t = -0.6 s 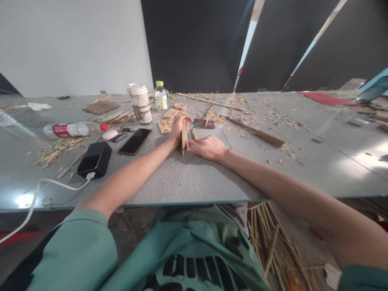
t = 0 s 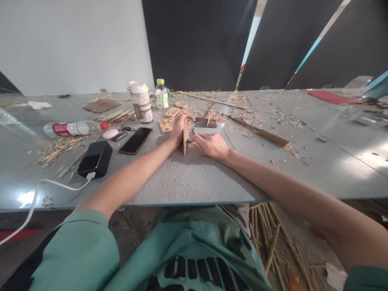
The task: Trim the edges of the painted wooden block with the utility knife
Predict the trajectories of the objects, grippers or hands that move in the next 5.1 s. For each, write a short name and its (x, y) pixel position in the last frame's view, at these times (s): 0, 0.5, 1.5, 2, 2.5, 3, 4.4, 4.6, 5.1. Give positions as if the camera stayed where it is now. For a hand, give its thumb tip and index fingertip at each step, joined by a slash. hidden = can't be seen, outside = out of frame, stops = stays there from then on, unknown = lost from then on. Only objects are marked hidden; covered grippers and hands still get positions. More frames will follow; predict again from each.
right hand: (191, 142)/(196, 143) (188, 150)/(193, 147) (191, 146)/(196, 145) (191, 145)/(196, 145) (188, 153)/(196, 143) (194, 146)/(195, 143) stops

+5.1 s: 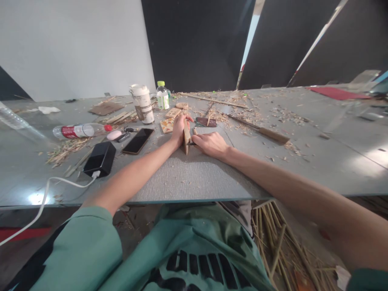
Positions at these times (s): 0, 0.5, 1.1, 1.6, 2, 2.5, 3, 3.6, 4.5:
left hand: (184, 114)/(191, 121) (183, 111)/(190, 121) (183, 111)/(189, 122) (180, 113)/(189, 122) (180, 112)/(188, 122) (181, 113)/(187, 122) (179, 114)/(185, 122) stops

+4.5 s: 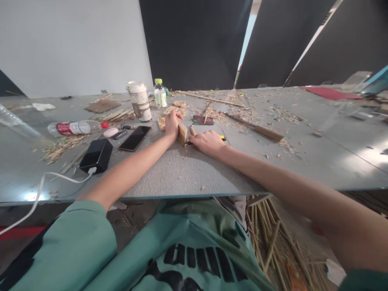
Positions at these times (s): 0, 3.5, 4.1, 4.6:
left hand: (174, 111)/(180, 119) (182, 113)/(182, 119) stops
right hand: (195, 142)/(192, 141) (195, 130)/(199, 139) (190, 138)/(198, 144) (195, 128)/(201, 143)

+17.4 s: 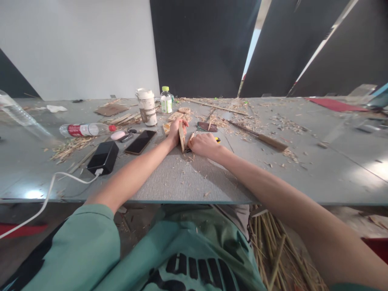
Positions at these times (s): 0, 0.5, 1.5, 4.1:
painted wooden block: (181, 136) (180, 135) (179, 136) (193, 123)
yellow and black utility knife: (216, 140) (217, 141) (216, 139) (214, 119)
left hand: (182, 118)/(185, 124) (179, 118)/(183, 123) (178, 117)/(184, 121) (195, 126)/(193, 126)
right hand: (194, 144)/(195, 147) (193, 142)/(196, 146) (193, 144)/(193, 147) (205, 121)/(207, 116)

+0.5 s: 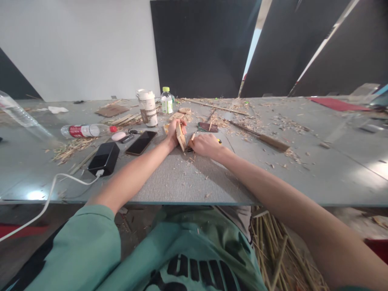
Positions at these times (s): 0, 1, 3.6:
painted wooden block: (181, 136) (180, 137) (193, 124)
yellow and black utility knife: (218, 141) (217, 140) (215, 119)
left hand: (179, 118)/(183, 124) (179, 118)/(184, 122) (196, 126)/(193, 127)
right hand: (193, 143)/(196, 146) (194, 145)/(193, 148) (206, 122)/(208, 117)

